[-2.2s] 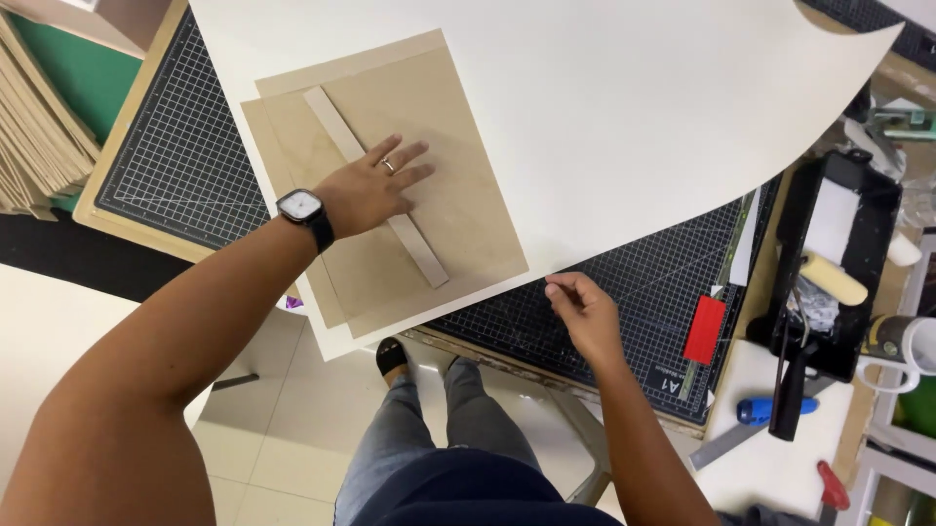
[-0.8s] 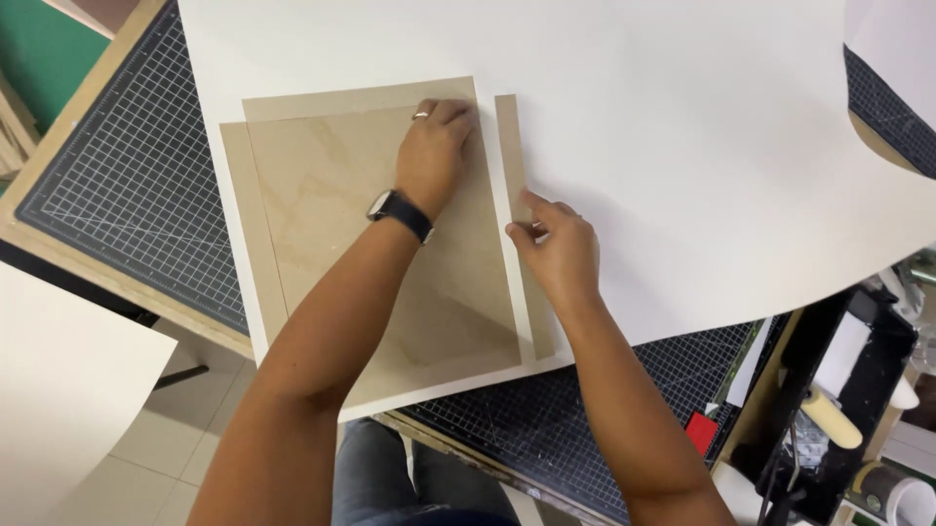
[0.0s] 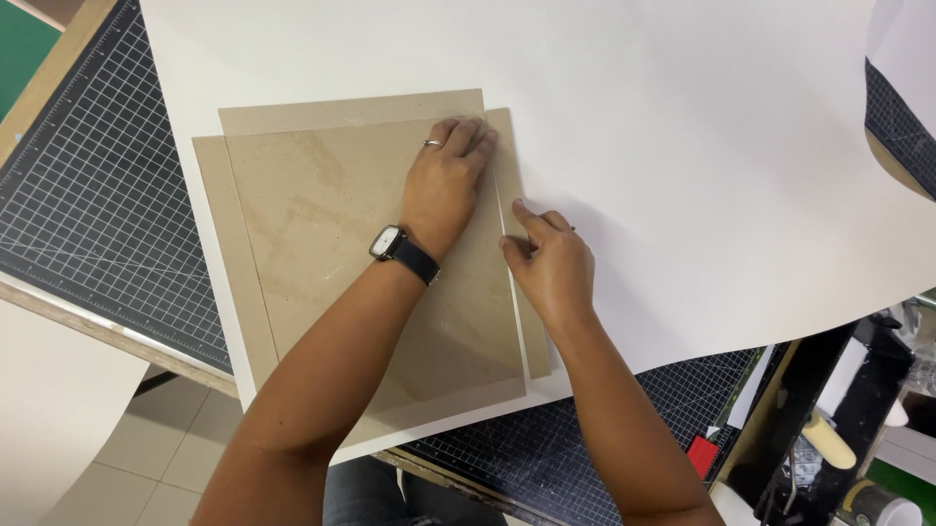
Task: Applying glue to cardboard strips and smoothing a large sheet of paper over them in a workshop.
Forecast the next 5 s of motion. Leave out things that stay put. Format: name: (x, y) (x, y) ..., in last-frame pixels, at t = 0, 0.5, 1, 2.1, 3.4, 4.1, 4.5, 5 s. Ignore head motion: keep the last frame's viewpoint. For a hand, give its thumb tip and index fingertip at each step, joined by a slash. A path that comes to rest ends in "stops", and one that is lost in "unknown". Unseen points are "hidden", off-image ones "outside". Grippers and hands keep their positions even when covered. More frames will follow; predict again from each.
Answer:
left hand: (479, 157)/(492, 139) (477, 157)/(490, 134) (478, 158)/(488, 134) (508, 221)/(487, 132) (506, 204)/(505, 152) (506, 206)/(496, 135) (506, 197)/(528, 205) (509, 206)/(513, 221)
right hand: (509, 243)/(518, 207) (510, 242)/(518, 206) (509, 245)/(517, 209) (524, 354)/(542, 307) (524, 348)/(537, 313) (528, 353)/(536, 312) (527, 353)/(539, 309) (518, 348)/(521, 328)

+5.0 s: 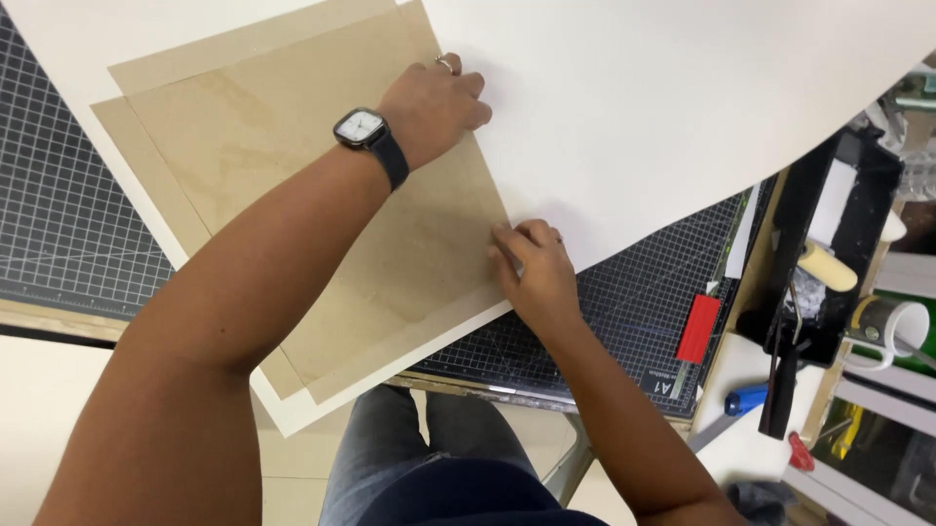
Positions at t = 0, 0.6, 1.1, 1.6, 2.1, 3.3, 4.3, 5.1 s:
dark gray cloth: (760, 503) (760, 503) (760, 503) (760, 503) (760, 503) (760, 503) (830, 501) (351, 121)
left hand: (451, 111)/(460, 127) (450, 118)/(457, 130) (445, 125)/(446, 97) (436, 96)/(424, 48) (441, 99)/(422, 49) (436, 212)/(474, 180) (363, 273)/(379, 236) (312, 347)/(263, 302)
right hand: (494, 251)/(494, 231) (487, 211)/(496, 203) (487, 214)/(496, 204) (485, 215)/(492, 206) (501, 290)/(505, 267) (662, 410)/(694, 386) (841, 506)/(911, 514) (315, 128)/(318, 85)

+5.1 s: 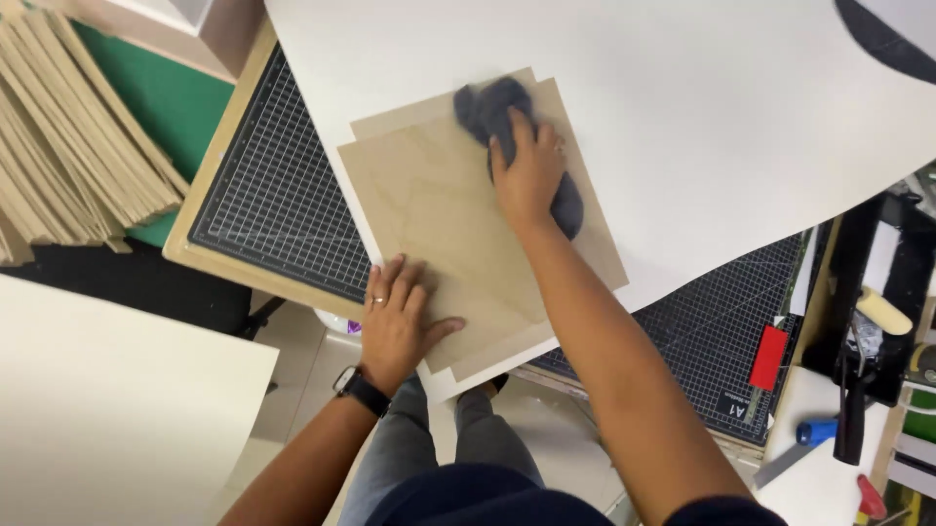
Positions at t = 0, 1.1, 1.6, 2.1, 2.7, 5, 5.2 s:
large white paper sheet: (622, 95) (622, 95) (622, 95) (622, 95) (622, 95) (489, 54) (585, 144)
dark gray cloth: (519, 150) (567, 221) (502, 369) outside outside stops
left hand: (465, 324)/(433, 282) (466, 320)/(432, 292) (459, 320)/(430, 290) (487, 368)/(514, 323) (527, 332)/(537, 309) unknown
right hand: (487, 155)/(501, 123) (536, 247)/(547, 218) (492, 368)/(495, 344) outside outside (825, 262)/(834, 259) (888, 320)/(893, 320)

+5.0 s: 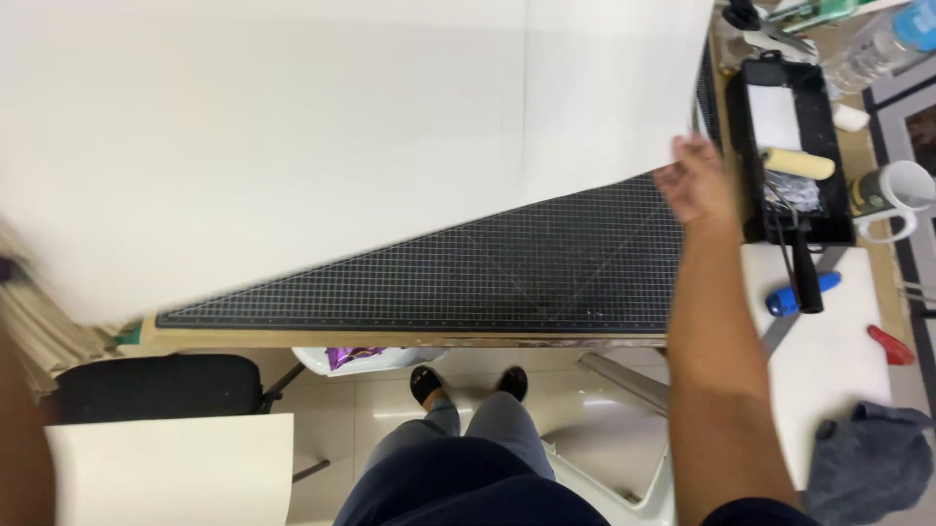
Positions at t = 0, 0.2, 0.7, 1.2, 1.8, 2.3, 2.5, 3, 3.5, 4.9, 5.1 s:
large white paper sheet: (351, 102) (448, 135) (471, 154) (484, 157) (469, 128) stops
red plastic squeegee: (702, 244) (702, 244) (707, 247) (738, 255) (472, 162) (429, 157) (509, 110) (488, 122) (397, 156) (509, 98) (519, 82)
right hand: (676, 141)/(686, 135) (772, 167)/(780, 166) (689, 255)/(711, 244) (709, 259)/(749, 242) (482, 173)/(476, 146) (447, 158)/(442, 131) (501, 126)/(505, 103) (489, 137)/(488, 112) (407, 169)/(398, 140) (512, 106)/(514, 75) (524, 95)/(527, 63)

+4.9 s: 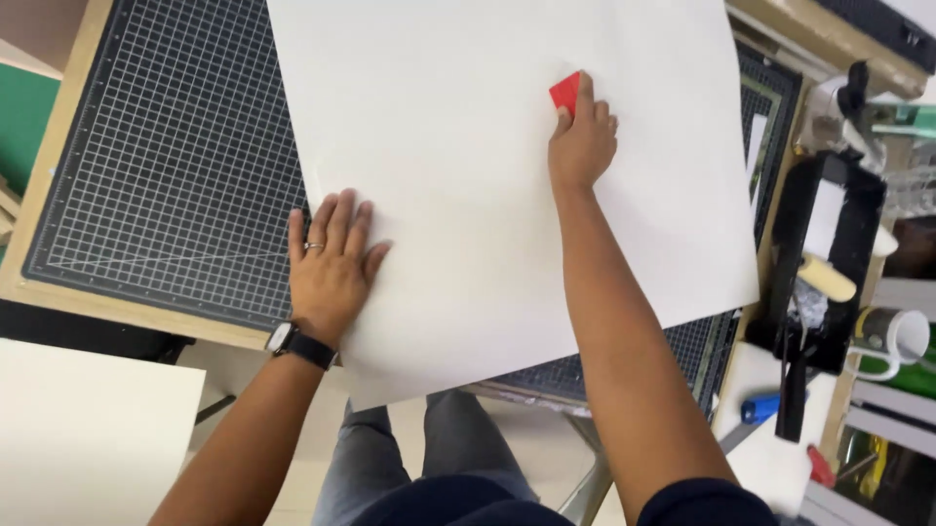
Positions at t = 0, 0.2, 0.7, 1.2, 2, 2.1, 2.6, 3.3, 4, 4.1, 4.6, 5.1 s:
red plastic squeegee: (569, 98) (591, 85) (572, 91) (561, 100) (512, 111) (514, 152) (451, 104) (355, 120) (355, 102) (436, 116) (550, 89) (514, 111)
left hand: (388, 242)/(367, 203) (397, 226)/(377, 198) (509, 189)/(482, 141) (509, 190)/(483, 143) (507, 188)/(469, 142) (503, 188)/(467, 142) (480, 228)/(451, 183) (475, 228)/(446, 188) (480, 228)/(455, 186) (479, 230)/(459, 183) (478, 221)/(464, 180) (484, 206)/(464, 163)
right hand: (569, 109)/(587, 74) (590, 103)/(608, 66) (573, 103)/(575, 71) (567, 109)/(558, 83) (520, 124)/(514, 109) (519, 143)/(511, 131) (465, 116)/(459, 100) (369, 127)/(357, 114) (373, 115)/(364, 95) (442, 131)/(438, 111) (558, 101)/(558, 82) (523, 116)/(518, 100)

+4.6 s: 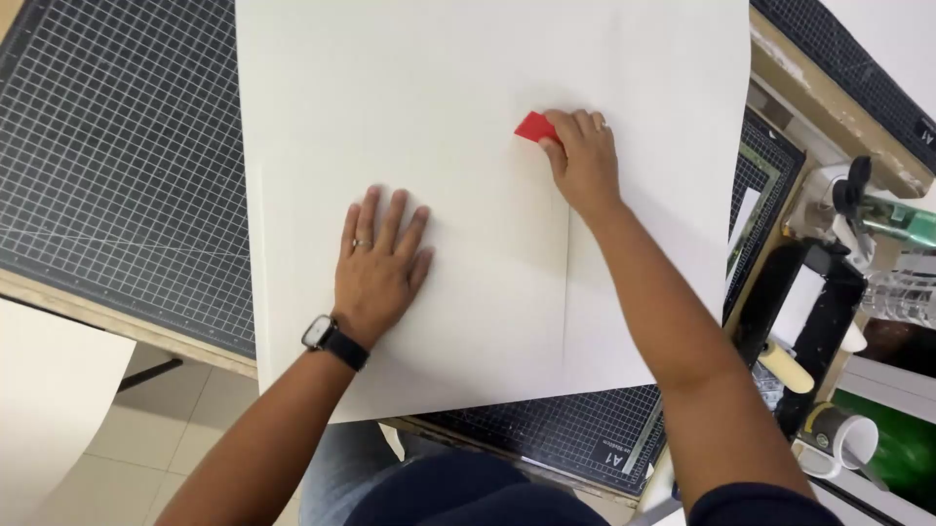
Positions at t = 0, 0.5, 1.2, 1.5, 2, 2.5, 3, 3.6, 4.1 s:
red plastic squeegee: (538, 129) (495, 144) (327, 128) (327, 116) (370, 147) (423, 322) (566, 378) (545, 369) (413, 377)
left hand: (433, 254)/(426, 209) (442, 240)/(430, 190) (438, 236)/(430, 190) (435, 238)/(427, 199) (361, 236)/(340, 190) (414, 289)/(435, 241) (428, 267)/(448, 219) (427, 272)/(445, 227) (321, 371)/(344, 325)
right hand: (544, 143)/(548, 123) (503, 152)/(502, 134) (345, 136)/(332, 114) (351, 127)/(335, 95) (400, 172)/(399, 136) (424, 337)/(443, 315) (547, 385)/(570, 378) (520, 390)/(541, 368) (426, 393)/(435, 372)

